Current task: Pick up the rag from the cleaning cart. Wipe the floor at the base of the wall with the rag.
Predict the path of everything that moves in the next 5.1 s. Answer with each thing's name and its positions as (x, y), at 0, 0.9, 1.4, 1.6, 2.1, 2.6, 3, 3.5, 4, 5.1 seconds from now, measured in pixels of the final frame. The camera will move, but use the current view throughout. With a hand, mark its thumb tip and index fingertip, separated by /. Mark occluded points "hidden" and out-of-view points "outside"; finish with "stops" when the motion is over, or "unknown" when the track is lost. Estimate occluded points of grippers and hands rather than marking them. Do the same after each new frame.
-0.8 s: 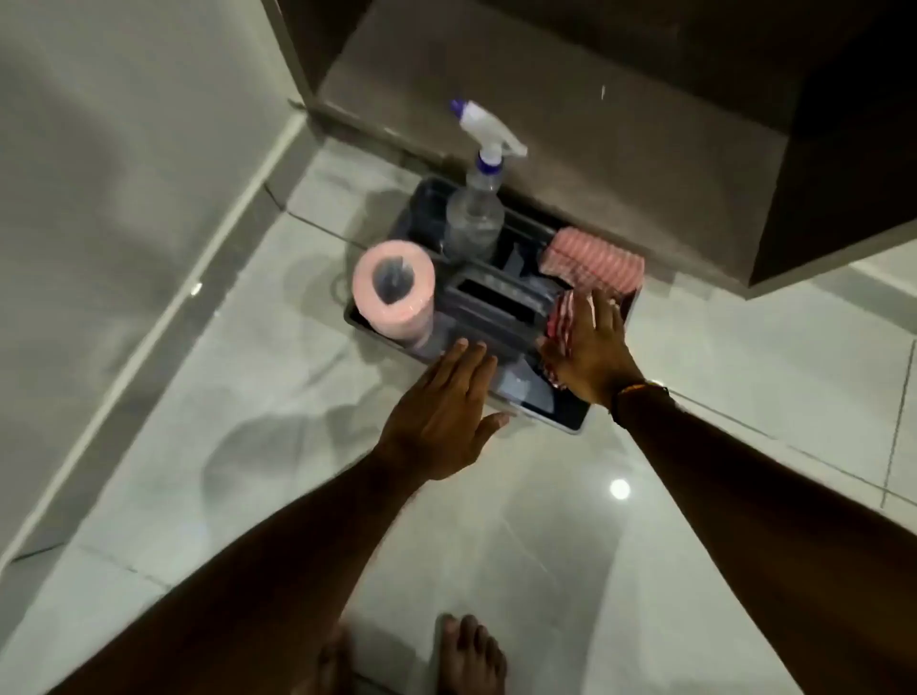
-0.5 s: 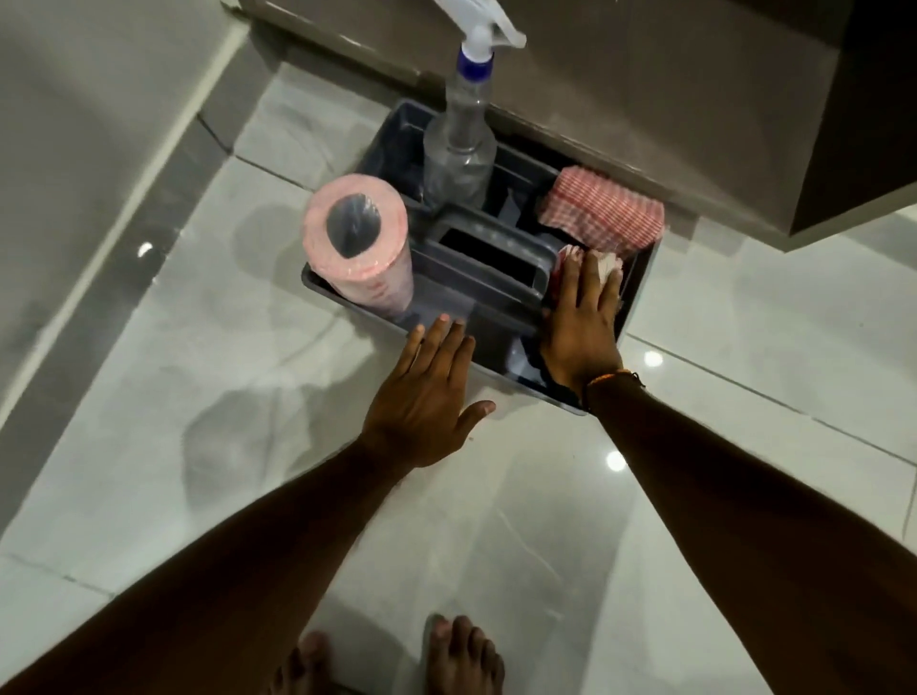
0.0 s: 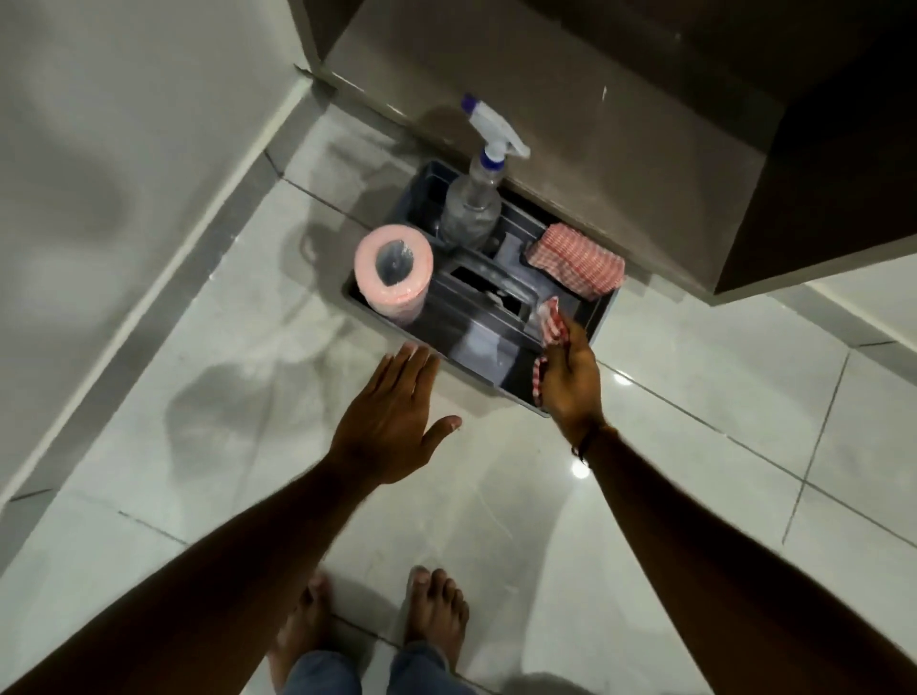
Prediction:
crumpled red and white checkered rag: (552, 335) (213, 414) (287, 224) (260, 225) (154, 377) (128, 404) (254, 231) (185, 321) (122, 418) (194, 311)
left hand: (458, 412)/(429, 353) (206, 520)/(157, 493) (212, 514)/(154, 484) (212, 514)/(155, 482) (209, 509)/(150, 480) (196, 509)/(116, 490) (194, 500)/(114, 487) (196, 500)/(119, 486) (192, 506)/(113, 490) (190, 500)/(104, 489)
right hand: (553, 344)/(556, 318) (239, 437)/(201, 419) (279, 247)/(287, 228) (265, 247)/(249, 224) (182, 400)/(133, 385) (159, 416)/(115, 412) (257, 253)/(238, 227) (204, 355)/(175, 332) (153, 443)/(99, 428) (205, 344)/(179, 318)

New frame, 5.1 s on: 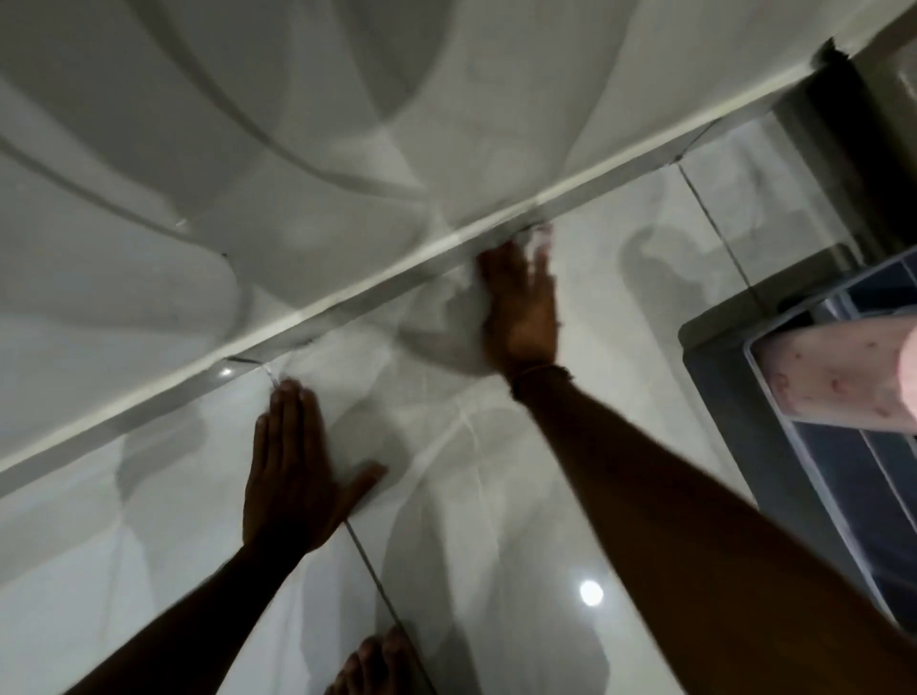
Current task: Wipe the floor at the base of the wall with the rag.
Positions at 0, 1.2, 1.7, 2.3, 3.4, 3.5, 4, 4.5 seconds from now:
crumpled red and white checkered rag: (517, 255) (641, 199) (519, 255) (328, 362) (515, 255) (430, 302) (336, 360) (655, 499)
left hand: (378, 465)/(301, 393) (377, 455)/(294, 384) (380, 453)/(295, 384) (365, 450)/(283, 382) (371, 439)/(286, 374) (372, 441)/(286, 376) (369, 450)/(283, 381) (520, 669)/(424, 453)
right hand: (502, 298)/(493, 253) (634, 256)/(613, 231) (499, 306)/(489, 252) (315, 410)/(291, 372) (504, 306)/(490, 260) (428, 362)/(403, 305) (343, 407)/(298, 382) (688, 594)/(635, 509)

